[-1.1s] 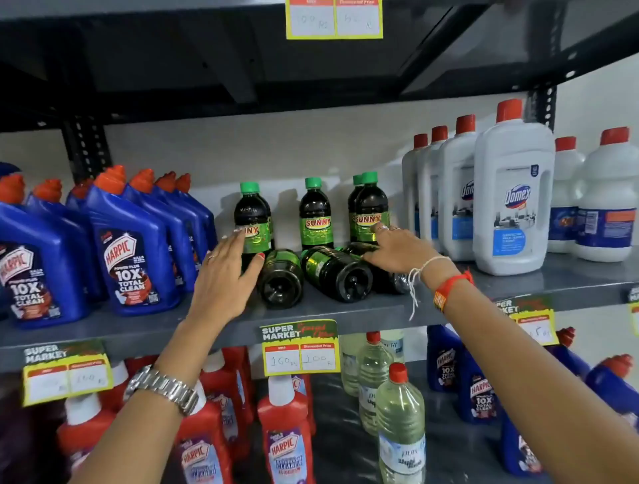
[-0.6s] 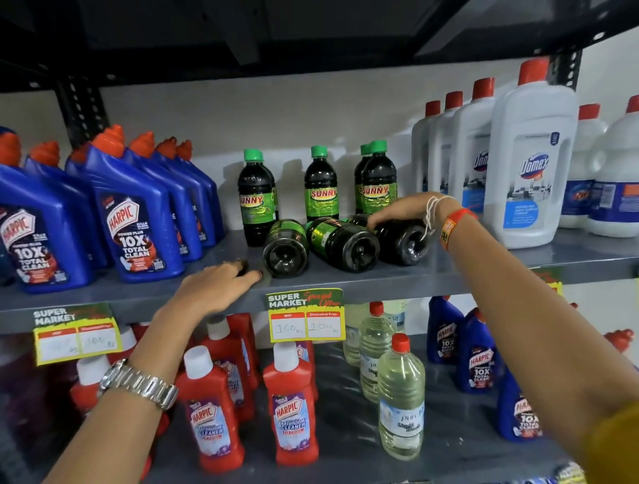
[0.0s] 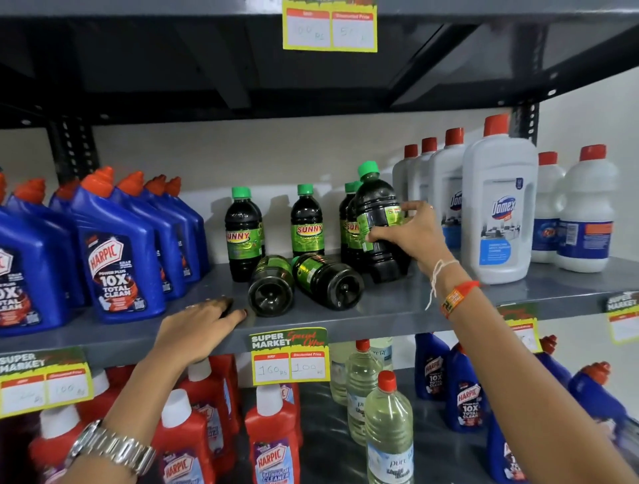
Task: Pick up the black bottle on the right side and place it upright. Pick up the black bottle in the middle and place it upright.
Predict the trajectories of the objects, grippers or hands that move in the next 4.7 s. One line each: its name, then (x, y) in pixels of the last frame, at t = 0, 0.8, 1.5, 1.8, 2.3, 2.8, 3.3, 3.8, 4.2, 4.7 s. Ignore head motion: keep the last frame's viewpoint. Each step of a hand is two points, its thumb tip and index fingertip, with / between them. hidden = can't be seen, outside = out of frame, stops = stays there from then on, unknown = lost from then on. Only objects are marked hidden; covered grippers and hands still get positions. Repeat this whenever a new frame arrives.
black Sunny bottle with green cap: (379, 225) (388, 240) stops
black Sunny bottle with green cap: (326, 280) (326, 280) (326, 280) (326, 280) (326, 280) (326, 281) (321, 250) (316, 246) (317, 246) (312, 243)
left hand: (227, 316)/(238, 298) (231, 317)/(241, 293) (233, 317)/(242, 297) (228, 319)/(241, 295) (242, 310)/(236, 294) (238, 313)/(230, 306) (237, 314)/(230, 307) (236, 314)/(228, 307) (237, 314)/(229, 300) (236, 313)/(229, 306)
right hand: (363, 236)/(396, 210) (364, 259)/(408, 222) (374, 253)/(399, 233) (358, 261)/(407, 230) (372, 246)/(413, 209) (301, 285)/(317, 267) (295, 253)/(332, 227) (294, 261)/(334, 221) (293, 268)/(346, 216) (290, 268)/(329, 235)

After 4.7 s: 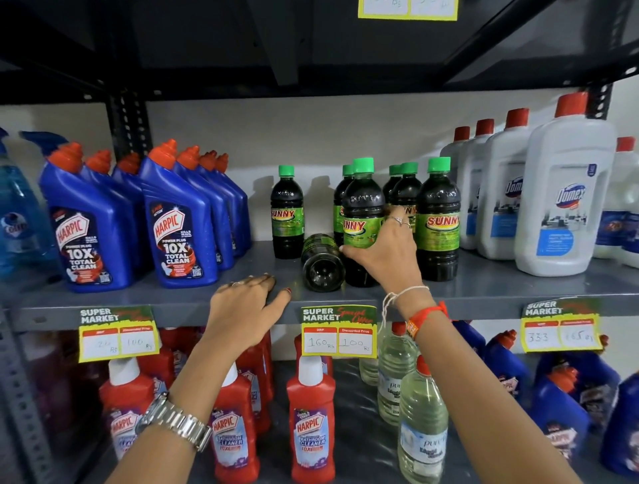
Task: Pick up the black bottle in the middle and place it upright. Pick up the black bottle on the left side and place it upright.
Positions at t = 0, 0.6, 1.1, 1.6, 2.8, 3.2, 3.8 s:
black Sunny bottle with green cap: (323, 262) (323, 262) (321, 267) (322, 266) (291, 226) stops
left hand: (287, 287)/(276, 281) (289, 288)/(276, 274) (287, 295)/(266, 282) (284, 294)/(264, 291) (287, 293)/(268, 283) (286, 293)/(267, 285) (280, 277)/(261, 256)
right hand: (340, 247)/(379, 217) (359, 226)/(399, 184) (290, 252)/(300, 237) (292, 241)/(312, 224) (279, 244)/(299, 223) (269, 252)/(308, 222) (340, 232)/(366, 197)

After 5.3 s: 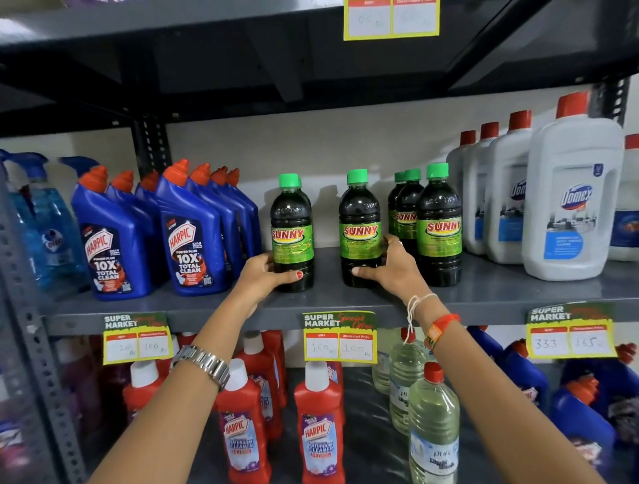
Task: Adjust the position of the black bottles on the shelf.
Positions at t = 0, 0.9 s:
left hand: (300, 277)/(290, 257) (286, 302)/(262, 294)
right hand: (352, 271)/(379, 238) (420, 269)/(456, 237)

